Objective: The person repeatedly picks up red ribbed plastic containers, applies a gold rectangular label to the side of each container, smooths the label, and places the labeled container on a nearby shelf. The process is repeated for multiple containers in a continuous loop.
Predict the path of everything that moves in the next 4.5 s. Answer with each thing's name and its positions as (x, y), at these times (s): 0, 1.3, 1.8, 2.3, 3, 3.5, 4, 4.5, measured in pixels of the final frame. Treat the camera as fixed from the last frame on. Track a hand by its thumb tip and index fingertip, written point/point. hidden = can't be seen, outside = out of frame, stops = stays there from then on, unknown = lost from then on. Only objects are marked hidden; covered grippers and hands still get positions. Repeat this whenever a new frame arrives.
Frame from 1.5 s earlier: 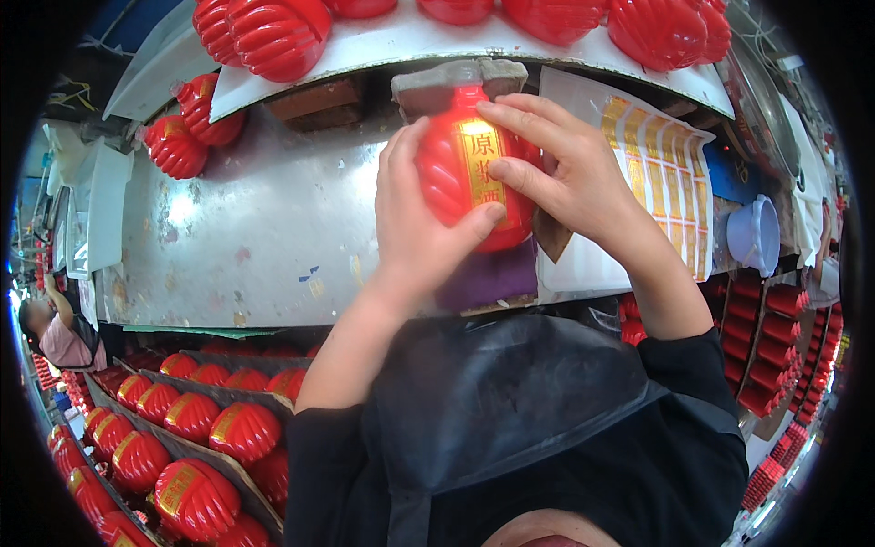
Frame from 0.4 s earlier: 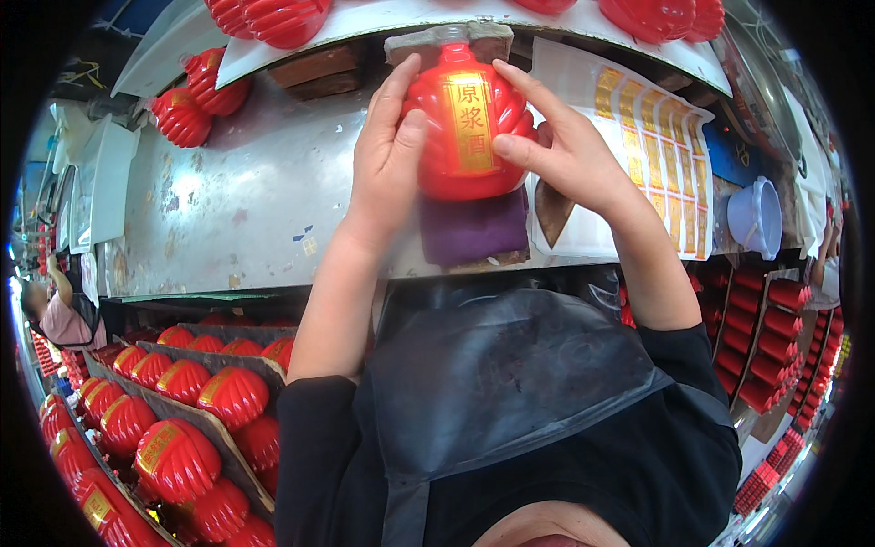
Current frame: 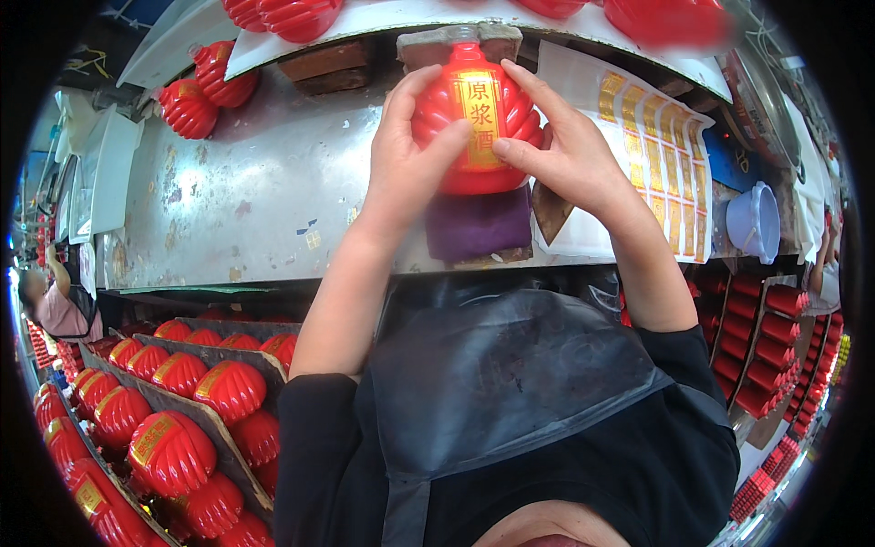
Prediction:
brown flat scraper: (550, 209) (549, 208) (550, 209) (528, 106) (540, 147) (475, 176) (539, 137) (534, 122)
left hand: (459, 121)/(436, 71) (477, 133)/(436, 68) (476, 134)/(435, 70) (474, 139)/(435, 72) (459, 131)/(423, 74) (412, 134)/(409, 90) (449, 148)/(417, 92) (466, 154)/(413, 94)
right hand: (499, 143)/(507, 63) (496, 143)/(508, 64) (497, 146)/(509, 63) (520, 93)/(504, 63) (545, 160)/(549, 148) (493, 217)/(471, 199) (531, 140)/(551, 100) (533, 134)/(551, 87)

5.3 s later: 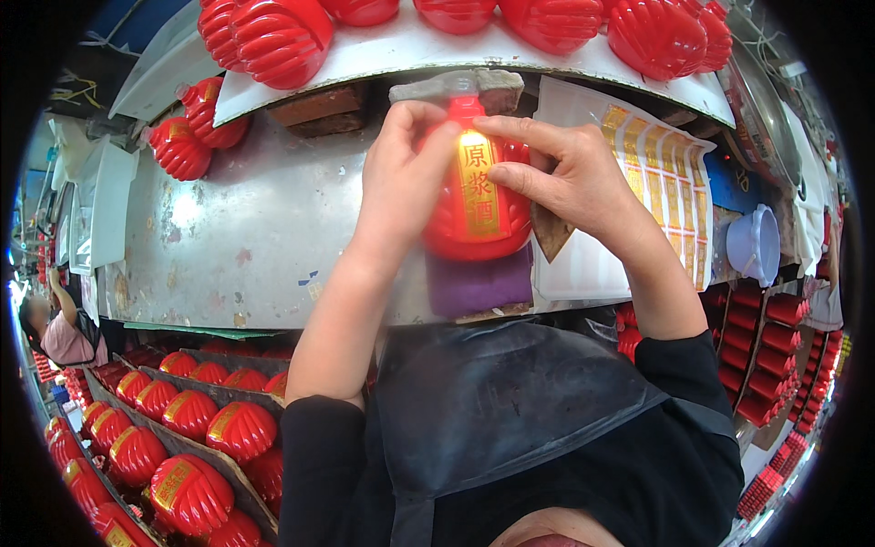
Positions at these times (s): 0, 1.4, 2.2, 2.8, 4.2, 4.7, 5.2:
red ribbed bottle: (474, 185) (477, 179) (478, 186) (484, 205) (461, 189) (477, 200) (415, 214)
brown flat scraper: (551, 230) (456, 273) (500, 101) (489, 127) (495, 242) (538, 131) (564, 157)
left hand: (450, 125)/(442, 117) (423, 156)/(435, 120) (462, 176)/(428, 112) (491, 193)/(438, 89) (406, 104)/(411, 98) (443, 123)/(438, 110) (374, 157)/(365, 136)
right hand: (499, 168)/(480, 119) (495, 284)/(480, 282) (500, 97)/(488, 62) (494, 121)/(478, 85) (503, 254)/(501, 232) (538, 130)/(543, 97) (569, 142)/(566, 111)

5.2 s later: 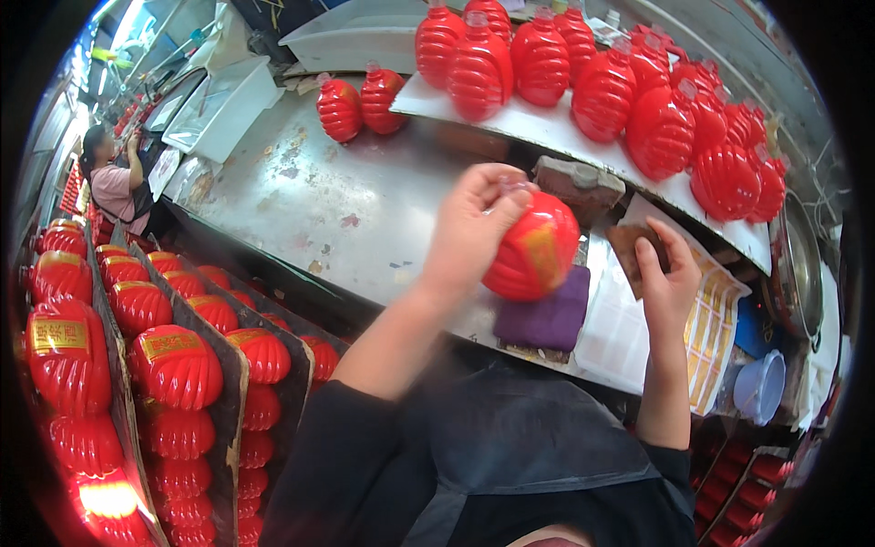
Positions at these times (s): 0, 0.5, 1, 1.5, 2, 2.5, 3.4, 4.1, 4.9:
red ribbed bottle: (528, 243) (370, 157) (379, 152) stops
red ribbed bottle: (662, 133) (662, 133) (663, 139) (793, 263) (805, 271) (794, 263) (790, 259) (568, 245) (547, 235)
brown flat scraper: (634, 254) (673, 262) (684, 146) (763, 230) (800, 292) (789, 294) (802, 341) (657, 325) (622, 375)
gold rectangular label: hidden hidden hidden hidden hidden hidden (694, 261) (666, 254) (638, 285)
left hand: (522, 191)/(519, 176) (352, 124)/(345, 117) (364, 144)/(349, 127) (413, 167)/(418, 153) (483, 190)/(491, 184) (499, 205)/(507, 200) (572, 255)/(591, 235) (565, 225)/(555, 180) (536, 228)/(528, 187)
right hand: (641, 244)/(646, 222) (680, 228)/(670, 232) (669, 94)/(683, 99) (838, 270)/(831, 276) (820, 268)/(822, 274) (793, 280)/(796, 282) (832, 275)/(830, 277) (669, 281)/(670, 272) (636, 336)/(633, 310)

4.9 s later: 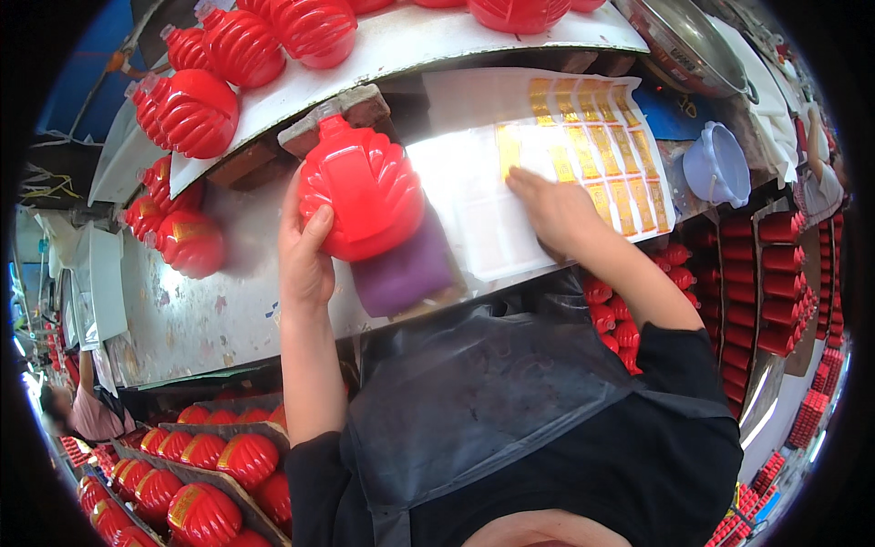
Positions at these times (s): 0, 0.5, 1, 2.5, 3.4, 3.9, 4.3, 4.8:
brown flat scraper: (551, 248) (548, 233) (541, 205) (459, 238) (458, 249) (458, 251) (469, 237) (459, 251)
gold rectangular label: (509, 150) (528, 227) (472, 144) (378, 181) stops
left hand: (326, 203)/(309, 164) (350, 199)/(307, 160) (356, 197)/(321, 162) (366, 211)/(320, 147) (366, 214)/(319, 150) (359, 221)/(313, 155) (348, 222)/(318, 158) (359, 216)/(321, 159)
right hand: (537, 203)/(516, 179) (536, 283)/(529, 253) (471, 135)/(470, 141) (396, 196)/(380, 129) (397, 202)/(379, 120) (391, 207)/(380, 117) (406, 191)/(389, 122) (401, 206)/(386, 119)

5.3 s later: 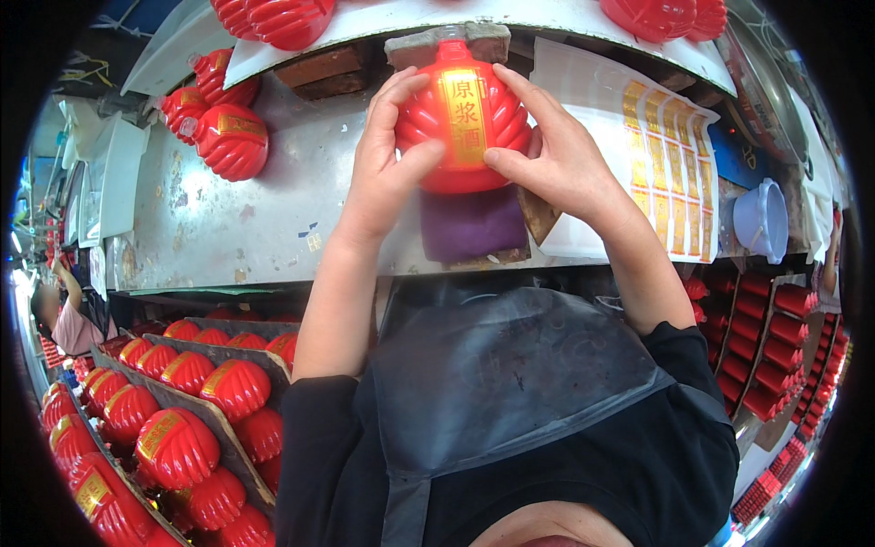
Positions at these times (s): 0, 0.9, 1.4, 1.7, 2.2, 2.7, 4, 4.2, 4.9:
brown flat scraper: (539, 215) (551, 204) (546, 184) (538, 175) (541, 173) (464, 89) (498, 55) (502, 51) (475, 42)
gold rectangular label: (465, 116) (462, 116) (463, 116) (467, 123) (467, 123) (469, 145) (465, 120) (468, 122) (474, 125)
left hand: (438, 146)/(423, 79) (465, 154)/(419, 82) (465, 133)/(402, 57) (472, 138)/(420, 58) (474, 145)/(449, 73) (472, 144)/(440, 66) (471, 155)/(408, 84) (476, 158)/(408, 86) (450, 77)/(437, 75)
right hand: (495, 153)/(500, 63) (512, 138)/(502, 71) (504, 110)/(488, 63) (481, 114)/(468, 76) (488, 121)/(473, 73) (472, 83)/(451, 56) (502, 52)/(503, 25) (504, 39)/(498, 19) (474, 30)/(469, 6)

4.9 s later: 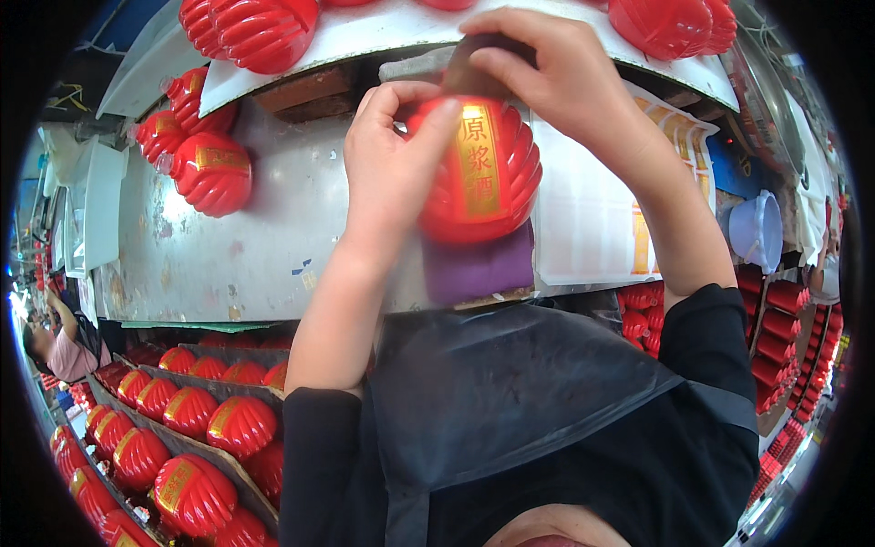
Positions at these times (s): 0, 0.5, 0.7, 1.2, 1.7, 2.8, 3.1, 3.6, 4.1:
red ribbed bottle: (473, 167) (467, 160) (471, 157) (472, 163) (478, 188) (451, 193) (393, 248) (174, 245) (184, 202)
red ribbed bottle: (446, 4) (446, 4) (446, 4) (446, 4) (446, 4) (446, 4) (446, 4) (446, 4) outside
brown flat scraper: (481, 68) (475, 196) (491, 241) (479, 62) (463, 108) (477, 213) (508, 149) (587, 128) outside
gold rectangular label: (477, 160) (471, 152) (471, 155) (474, 157) (483, 195) (464, 189) (414, 249) (246, 203) (177, 186)
left hand: (452, 108)/(435, 102) (414, 98)/(426, 95) (413, 96)/(426, 92) (416, 108)/(426, 96) (477, 172)/(453, 99) (417, 122)/(420, 103) (363, 208)/(358, 175) (129, 230)/(127, 227) (150, 193)/(149, 189)
right hand: (481, 55)/(474, 26) (509, 215)/(500, 204) (504, 264)/(495, 265) (481, 54)/(467, 25) (474, 100)/(453, 61) (508, 196)/(486, 189) (513, 138)/(502, 105) (541, 57)/(544, 91) outside

